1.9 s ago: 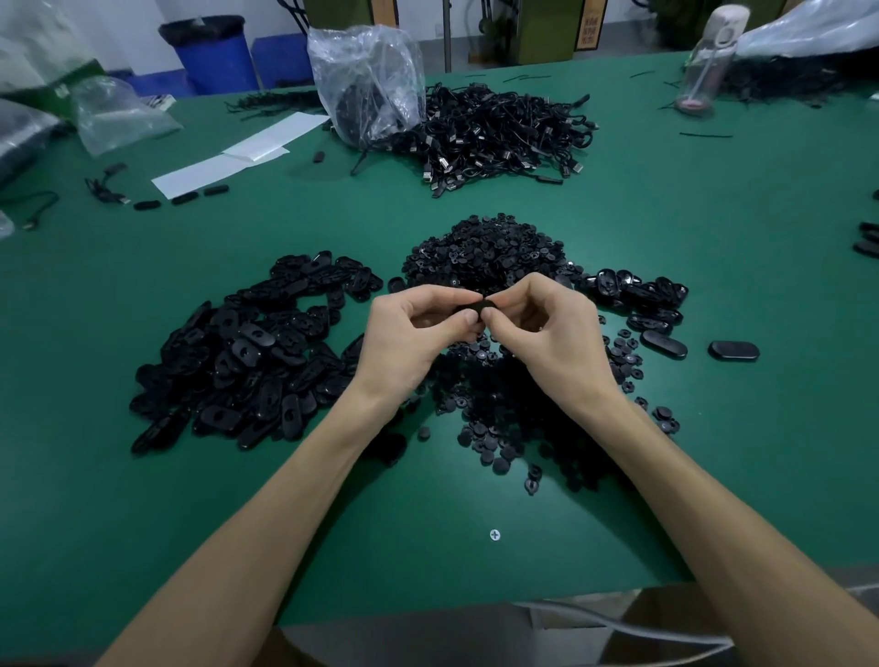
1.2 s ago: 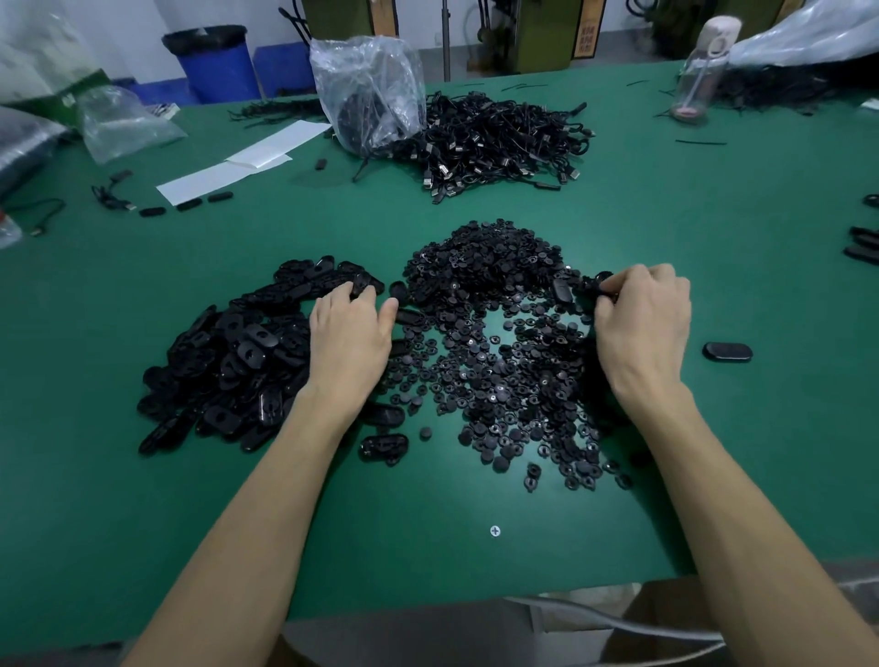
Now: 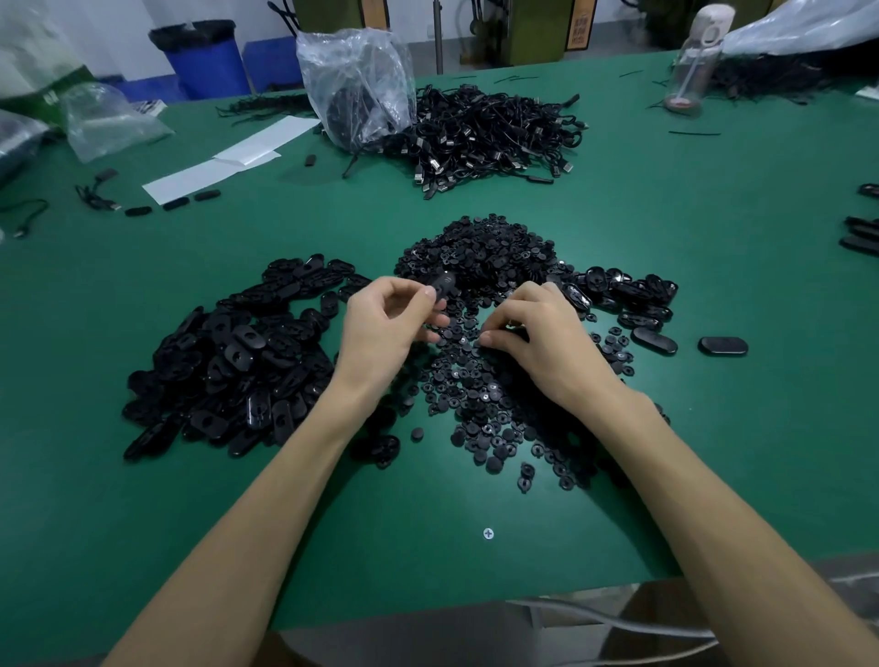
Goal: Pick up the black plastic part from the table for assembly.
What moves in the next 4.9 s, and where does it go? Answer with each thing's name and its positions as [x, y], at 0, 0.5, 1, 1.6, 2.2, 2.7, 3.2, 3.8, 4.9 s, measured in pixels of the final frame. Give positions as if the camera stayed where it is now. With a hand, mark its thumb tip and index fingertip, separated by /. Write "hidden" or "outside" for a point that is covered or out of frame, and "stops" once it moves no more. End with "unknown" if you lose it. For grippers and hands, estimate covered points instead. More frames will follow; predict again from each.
black oval plastic shell: [441, 286] [458, 301] [443, 296] [452, 314] [460, 316] [462, 308] [469, 305] [473, 308] [469, 313]
small round black button: hidden hidden [474, 329] [478, 298] [482, 292] hidden hidden hidden hidden
left hand: [428, 293]/[429, 297] [447, 305]/[433, 305] [440, 303]/[444, 287] [441, 301]/[438, 290] [450, 305]/[451, 294] [450, 306]/[444, 300] [460, 316]/[456, 306] [470, 321]/[466, 307] [466, 326]/[462, 313]
right hand: [478, 333]/[485, 326] [465, 348]/[480, 339] [478, 327]/[476, 323] [489, 305]/[481, 291] [484, 301]/[485, 282] [479, 308]/[480, 290] [480, 311]/[492, 302] [482, 313]/[489, 308] [479, 318]/[481, 316]

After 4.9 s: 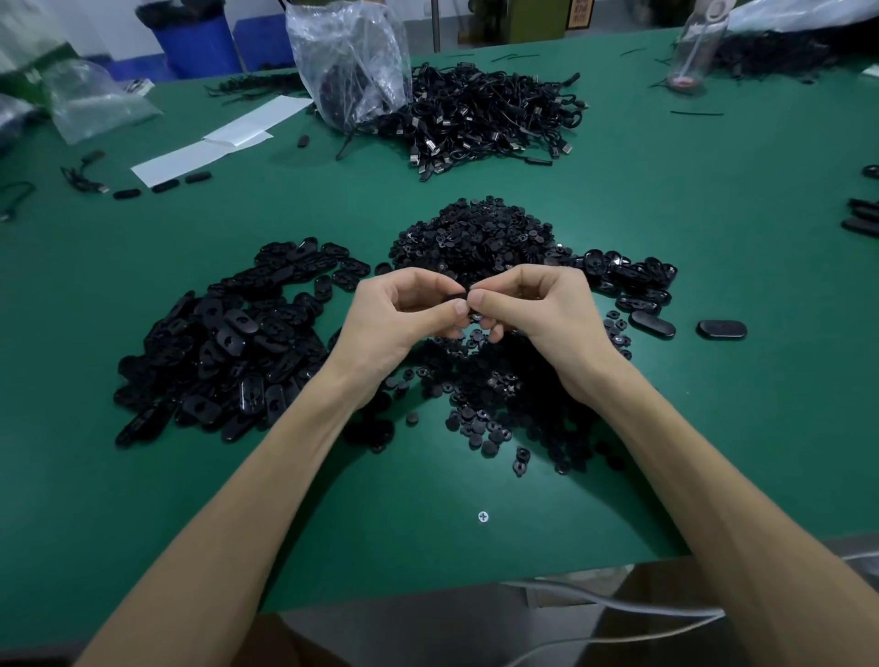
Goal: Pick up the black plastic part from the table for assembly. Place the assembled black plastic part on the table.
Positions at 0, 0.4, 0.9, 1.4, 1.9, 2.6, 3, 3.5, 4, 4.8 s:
black oval plastic shell: [464, 296] [456, 304] [464, 297] [543, 257] hidden hidden hidden hidden hidden hidden
black oval plastic shell: hidden hidden hidden hidden hidden [408, 281] [433, 267] [450, 292] [458, 290] [448, 293]
small round black button: hidden hidden hidden hidden hidden hidden [471, 319] [482, 285] [479, 286] [481, 278]
left hand: [462, 309]/[458, 296] [457, 318]/[456, 306] [462, 311]/[461, 294] [380, 275]/[385, 257] [354, 283]/[345, 275] [424, 278]/[430, 265] [437, 279]/[430, 263] [440, 288]/[436, 284] [444, 287]/[440, 292] [449, 296]/[442, 283]
right hand: [475, 301]/[477, 299] [467, 310]/[470, 310] [473, 301]/[475, 302] [544, 258]/[543, 256] [613, 265]/[599, 252] [469, 317]/[466, 300] [477, 312]/[471, 304] [497, 273]/[479, 277] [490, 274]/[475, 283] [492, 271]/[481, 274]

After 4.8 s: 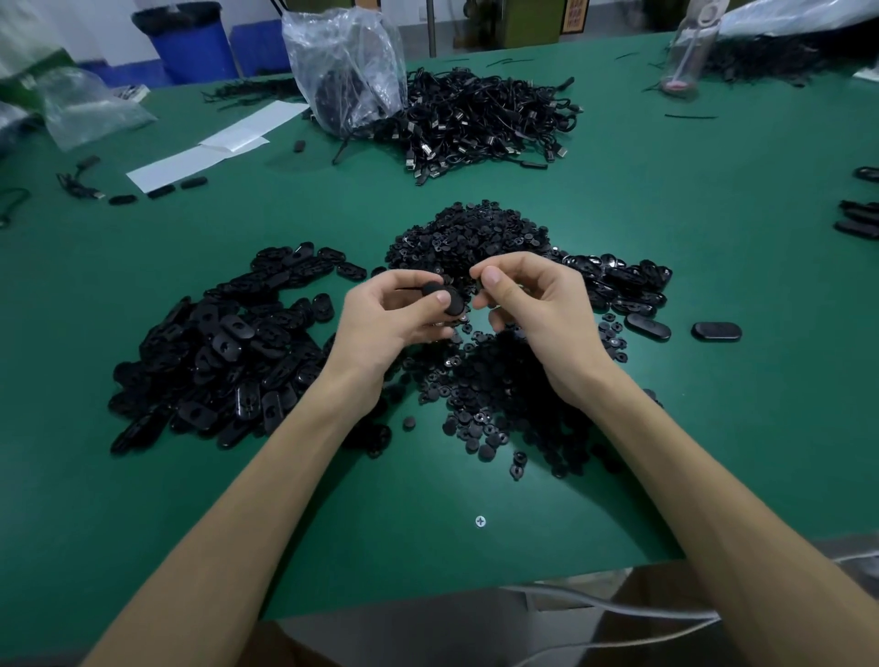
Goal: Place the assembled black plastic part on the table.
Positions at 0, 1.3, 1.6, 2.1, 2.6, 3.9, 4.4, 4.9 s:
black oval plastic shell: [444, 297] [465, 297] stops
left hand: [445, 300]/[438, 287] [459, 301]/[454, 297] [460, 308]/[453, 295] [454, 312]/[454, 301] [454, 307]/[455, 294] [460, 306]/[460, 296] [454, 313]/[456, 301] [454, 311]/[458, 294]
right hand: [487, 275]/[476, 278] [477, 289]/[476, 287] [473, 296]/[473, 293] [464, 306]/[467, 302] [468, 302]/[464, 287] [465, 307]/[473, 297] [465, 309]/[466, 300] [470, 304]/[470, 297]

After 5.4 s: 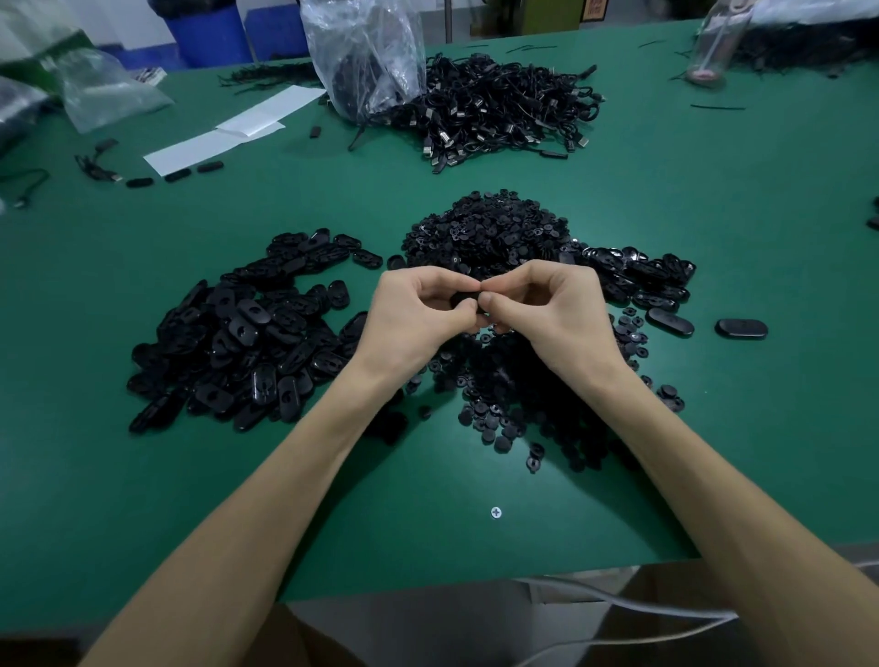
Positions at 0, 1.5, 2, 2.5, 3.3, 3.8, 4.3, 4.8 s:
black oval plastic shell: [467, 298] [467, 301] [468, 300] [464, 304] [479, 304] [541, 253] hidden hidden
left hand: [471, 309]/[476, 291] [471, 310]/[475, 294] [470, 309]/[478, 292] [470, 312]/[482, 300] [471, 313]/[481, 290] [372, 268]/[378, 248] [329, 290]/[308, 281] [399, 269]/[398, 248]
right hand: [483, 302]/[484, 295] [485, 303]/[486, 302] [487, 301]/[488, 301] [482, 308]/[485, 308] [486, 305]/[488, 305] [557, 254]/[554, 249] [604, 264]/[601, 258] [471, 313]/[467, 295]

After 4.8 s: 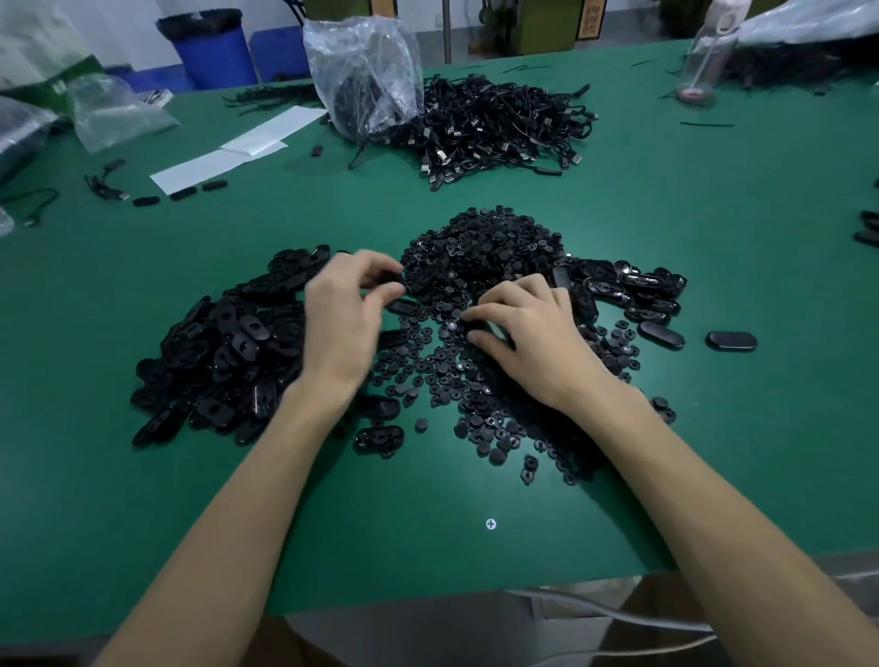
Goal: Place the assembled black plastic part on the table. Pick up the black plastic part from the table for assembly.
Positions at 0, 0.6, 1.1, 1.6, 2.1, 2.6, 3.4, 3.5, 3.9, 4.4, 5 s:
black oval plastic shell: [387, 279] [424, 287] [434, 296] [457, 292] [471, 295] [461, 294] [468, 298] [468, 298] [471, 295] [466, 297] [457, 309]
left hand: [396, 285]/[396, 265] [435, 282]/[442, 281] [438, 292]/[451, 286] [460, 308]/[465, 285] [471, 313]/[477, 296] [462, 310]/[467, 290] [456, 312]/[463, 291] [458, 312]/[466, 288] [467, 310]/[479, 286] [458, 307]/[461, 293] [462, 320]/[471, 302]
right hand: [467, 328]/[463, 310] [484, 318]/[486, 303] [489, 315]/[493, 313] [492, 293]/[486, 284] [497, 286]/[492, 282] [486, 302]/[486, 284] [487, 300]/[489, 292] [486, 302]/[487, 295] [487, 299]/[486, 294] [487, 310]/[463, 303] [473, 308]/[480, 299]

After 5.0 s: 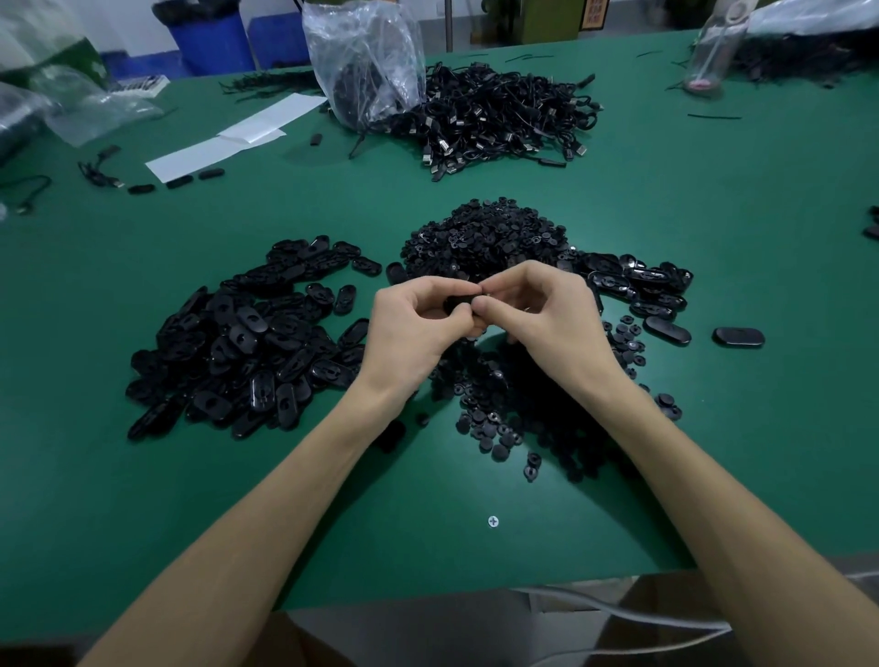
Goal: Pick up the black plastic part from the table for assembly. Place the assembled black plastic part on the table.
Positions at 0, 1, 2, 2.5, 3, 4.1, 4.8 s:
black oval plastic shell: [460, 303] [478, 312] [481, 299] [601, 266] hidden hidden hidden
black oval plastic shell: hidden hidden hidden hidden [424, 272] [466, 297] [469, 296]
left hand: [465, 314]/[474, 295] [475, 321]/[497, 316] [476, 314]/[489, 303] [341, 290]/[329, 289] [426, 278]/[422, 278] [455, 279]/[451, 291] [458, 283]/[450, 292]
right hand: [476, 302]/[483, 292] [483, 312]/[494, 312] [483, 301]/[493, 301] [621, 257]/[618, 254] [490, 324]/[502, 308] [505, 278]/[508, 286] [490, 295]/[489, 291]

